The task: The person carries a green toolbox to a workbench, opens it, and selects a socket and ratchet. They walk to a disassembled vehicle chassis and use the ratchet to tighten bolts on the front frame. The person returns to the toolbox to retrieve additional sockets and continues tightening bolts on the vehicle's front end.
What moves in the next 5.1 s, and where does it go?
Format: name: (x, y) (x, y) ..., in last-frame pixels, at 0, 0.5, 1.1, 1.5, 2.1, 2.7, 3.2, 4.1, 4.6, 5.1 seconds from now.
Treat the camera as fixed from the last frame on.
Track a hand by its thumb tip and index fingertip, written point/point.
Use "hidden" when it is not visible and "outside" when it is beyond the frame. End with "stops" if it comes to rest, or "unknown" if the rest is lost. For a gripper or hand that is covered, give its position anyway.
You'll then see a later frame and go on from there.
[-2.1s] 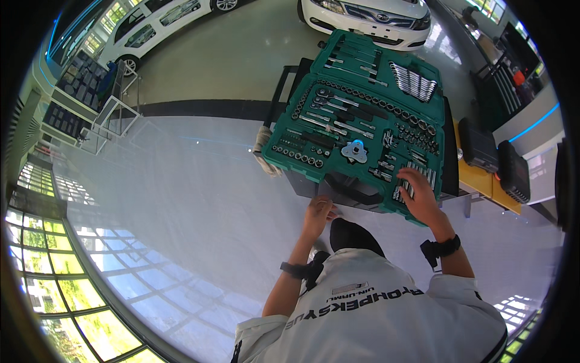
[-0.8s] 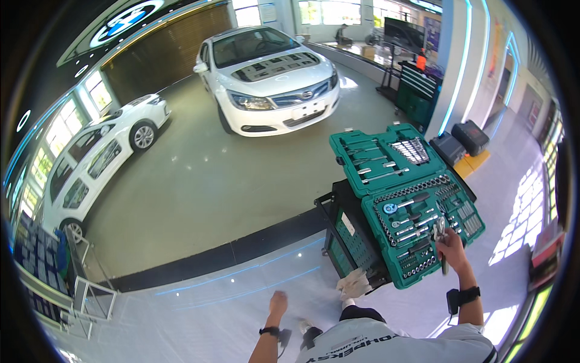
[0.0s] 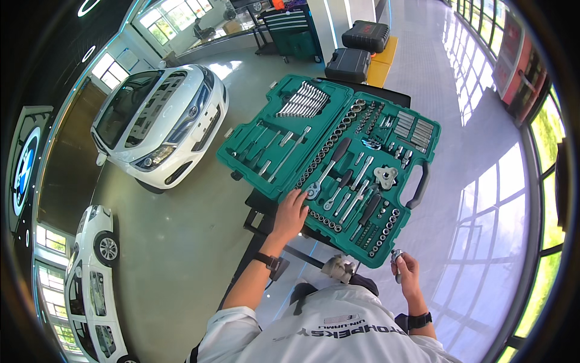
medium ratchet with black grip: (397, 266) (380, 304) (362, 323) (366, 316) (326, 245) (308, 242) (319, 235) (310, 243) (298, 245) (307, 257)
small chrome socket: hidden hidden (305, 183) (298, 179) (307, 218) (303, 234) (313, 230) (303, 240) (291, 240) (305, 252)
left hand: (307, 209)/(303, 193) (297, 199)/(298, 189) (304, 189)/(302, 186) (296, 175)/(296, 177) (300, 209)/(309, 216) (300, 239)/(304, 232) (312, 235)/(314, 230) (303, 243)/(303, 236) (286, 235)/(293, 237) (301, 244)/(306, 248)
right hand: (397, 258)/(392, 264) (387, 292)/(380, 297) (370, 311)/(363, 314) (376, 304)/(368, 308) (333, 237)/(324, 248) (310, 228)/(302, 242) (322, 223)/(314, 238) (314, 226)/(304, 237) (297, 235)/(299, 234) (307, 251)/(309, 249)

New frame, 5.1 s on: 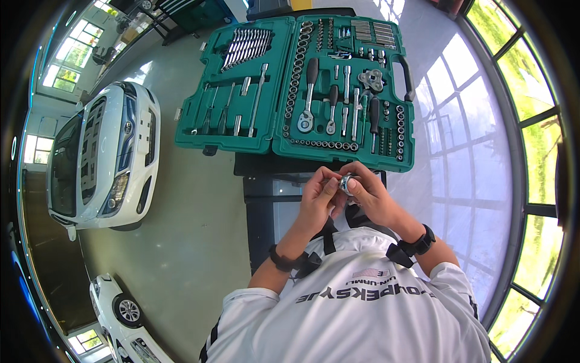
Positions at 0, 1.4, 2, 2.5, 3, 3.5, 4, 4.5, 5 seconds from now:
medium ratchet with black grip: (350, 186) (403, 188) (334, 100) (324, 99) stops
small chrome socket: (341, 183) (288, 116) hidden hidden hidden hidden hidden hidden hidden
left hand: (333, 176)/(338, 178) (291, 123)/(285, 113) (323, 169)/(321, 148) (325, 172)/(322, 151) (324, 155)/(315, 142) (344, 146)/(324, 136) (350, 146)/(330, 136) (360, 155)/(336, 157) (260, 137)/(243, 146)
right hand: (347, 179)/(343, 178) (393, 197)/(395, 180) (330, 122)/(319, 120) (335, 116)/(320, 120) (423, 117)/(417, 116) (463, 130)/(457, 129) (430, 67)/(424, 67) (419, 41)/(414, 43) (404, 36)/(401, 38)

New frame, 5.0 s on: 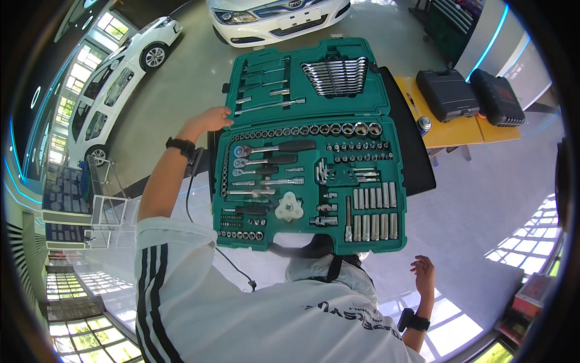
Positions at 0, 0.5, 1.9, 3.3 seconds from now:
green-handled screwdriver: (260, 74) (258, 74) (515, 235) hidden
left hand: (232, 123)/(229, 113) (260, 82)/(248, 79) (494, 243)/(487, 232) unknown
right hand: (419, 263)/(415, 259) (404, 287)/(402, 283) (491, 235)/(489, 231) unknown

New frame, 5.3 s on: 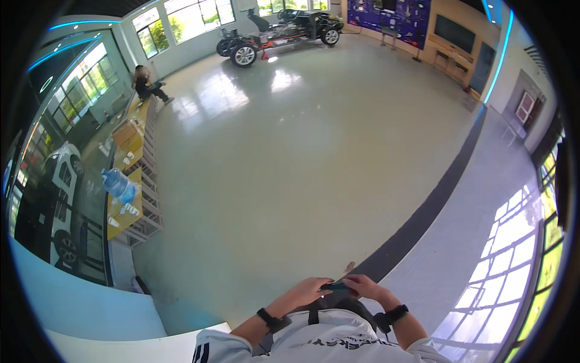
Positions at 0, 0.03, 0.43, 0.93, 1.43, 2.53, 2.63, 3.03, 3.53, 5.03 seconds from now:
green-handled screwdriver: (337, 286) (340, 276) (340, 160) (317, 87) (319, 60) (300, 34) (295, 32) (294, 29) (294, 26) (301, 23)
left hand: (331, 291)/(334, 281) (336, 277)/(339, 269) (325, 161)/(325, 165) (307, 91)/(307, 94) (316, 59)/(317, 61) (298, 33)/(298, 35) (293, 32)/(293, 33) (293, 29)/(292, 30) (294, 25)/(294, 26) (302, 23)/(301, 23)
right hand: (347, 281)/(346, 288) (357, 270)/(356, 275) (356, 156)/(357, 166) (322, 84)/(320, 84) (325, 58)/(325, 61) (304, 32)/(303, 34) (298, 29)/(298, 31) (296, 27)/(296, 28) (296, 25)/(296, 26) (310, 33)/(310, 34)

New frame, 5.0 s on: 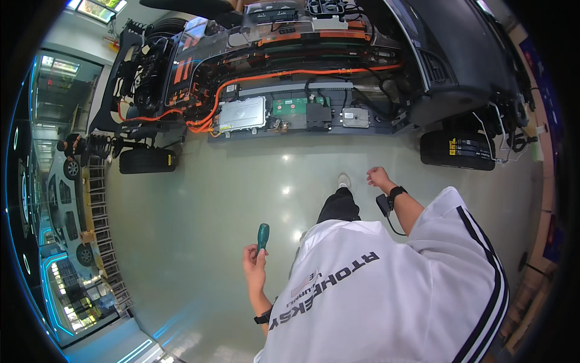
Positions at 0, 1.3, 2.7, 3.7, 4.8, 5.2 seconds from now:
green-handled screwdriver: (260, 247) outside outside outside outside outside
left hand: (266, 254)/(257, 248) outside outside outside outside outside
right hand: (370, 175)/(367, 176) outside outside outside outside (134, 360)/(135, 359)

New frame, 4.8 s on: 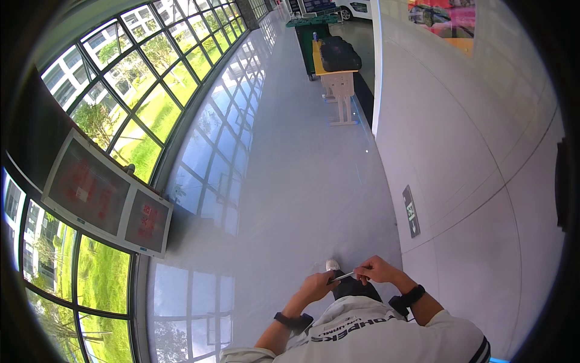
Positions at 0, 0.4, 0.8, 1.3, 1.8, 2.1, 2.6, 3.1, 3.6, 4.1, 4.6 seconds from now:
green-handled screwdriver: (339, 278) (253, 197) (271, 90) (252, 76) (270, 43) (260, 45) (273, 33) (282, 24) (297, 18) stops
left hand: (338, 279)/(330, 280) (259, 195)/(259, 198) (272, 91)/(271, 94) (256, 75)/(254, 79) (269, 43)/(269, 44) (262, 45)/(261, 46) (271, 33)/(272, 34) (282, 24)/(282, 25) (296, 18)/(298, 19) stops
right hand: (354, 270)/(359, 279) (287, 150)/(288, 154) (340, 127)/(338, 129) (289, 62)/(288, 64) (300, 29)/(300, 30) (301, 22)/(301, 22) (308, 22)/(309, 22) (305, 23)/(307, 22) (296, 19)/(297, 20) (299, 20)/(300, 21) (303, 21)/(305, 22)

